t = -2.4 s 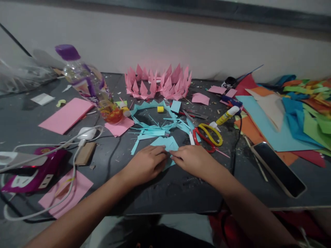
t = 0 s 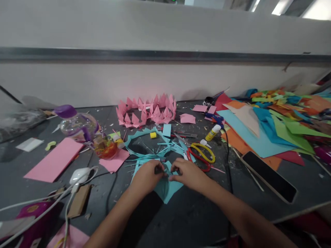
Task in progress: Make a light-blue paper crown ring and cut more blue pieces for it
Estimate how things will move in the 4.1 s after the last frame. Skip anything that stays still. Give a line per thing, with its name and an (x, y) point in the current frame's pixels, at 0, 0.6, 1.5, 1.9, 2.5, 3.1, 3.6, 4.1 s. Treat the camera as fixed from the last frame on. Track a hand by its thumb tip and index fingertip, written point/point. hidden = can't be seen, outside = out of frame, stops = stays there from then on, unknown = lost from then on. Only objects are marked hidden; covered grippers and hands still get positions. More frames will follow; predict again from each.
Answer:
light-blue folded paper piece: (168, 185) (171, 189) (169, 185) (169, 182) (169, 178) (167, 176) stops
left hand: (163, 176)/(164, 174) (167, 180)/(170, 183) (163, 183)/(166, 186) (161, 189)/(162, 189) (166, 197)/(169, 188) (169, 198)/(171, 187) (164, 198)/(169, 185) (164, 195)/(166, 187)
right hand: (170, 181)/(171, 174) (174, 181)/(173, 179) (178, 183)/(172, 180) (178, 184)/(172, 180) (180, 183)/(172, 180) (180, 186)/(171, 183) (176, 192)/(169, 183) (174, 184)/(170, 180)

